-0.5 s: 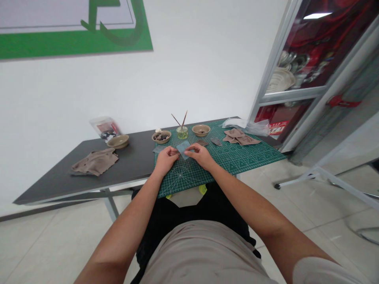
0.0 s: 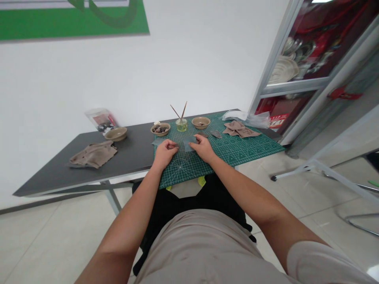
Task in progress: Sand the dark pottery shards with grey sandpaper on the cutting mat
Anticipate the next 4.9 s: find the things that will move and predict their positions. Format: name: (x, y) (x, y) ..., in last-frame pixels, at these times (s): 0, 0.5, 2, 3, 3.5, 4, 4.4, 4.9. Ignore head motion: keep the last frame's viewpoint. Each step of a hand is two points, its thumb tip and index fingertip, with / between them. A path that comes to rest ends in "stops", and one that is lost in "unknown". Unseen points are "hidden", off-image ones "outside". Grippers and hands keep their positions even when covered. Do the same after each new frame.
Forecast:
right hand: (188, 143)/(190, 140) (178, 145)/(181, 142) (175, 148)/(181, 148) (177, 147)/(184, 147) (177, 147)/(182, 148) (182, 144)/(185, 143) (186, 145)/(189, 136) (182, 143)/(187, 137)

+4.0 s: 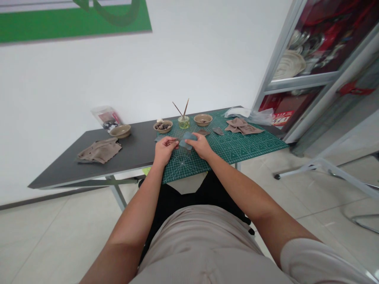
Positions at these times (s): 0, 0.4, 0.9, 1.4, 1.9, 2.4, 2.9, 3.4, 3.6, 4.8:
right hand: (183, 140)/(187, 140) (188, 141)/(191, 133) (184, 139)/(189, 134) (185, 135)/(189, 136) (181, 142)/(188, 136) (181, 141)/(188, 138) (181, 140)/(188, 137) (182, 141)/(189, 134) stops

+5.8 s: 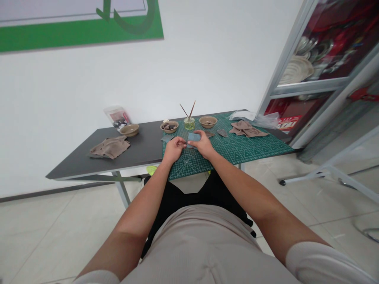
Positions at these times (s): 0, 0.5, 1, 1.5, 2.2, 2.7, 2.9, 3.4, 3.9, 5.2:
right hand: (188, 142)/(194, 132) (188, 142)/(194, 132) (187, 141)/(194, 132) (187, 141)/(193, 133) (186, 140)/(189, 139) (185, 142)/(188, 143) stops

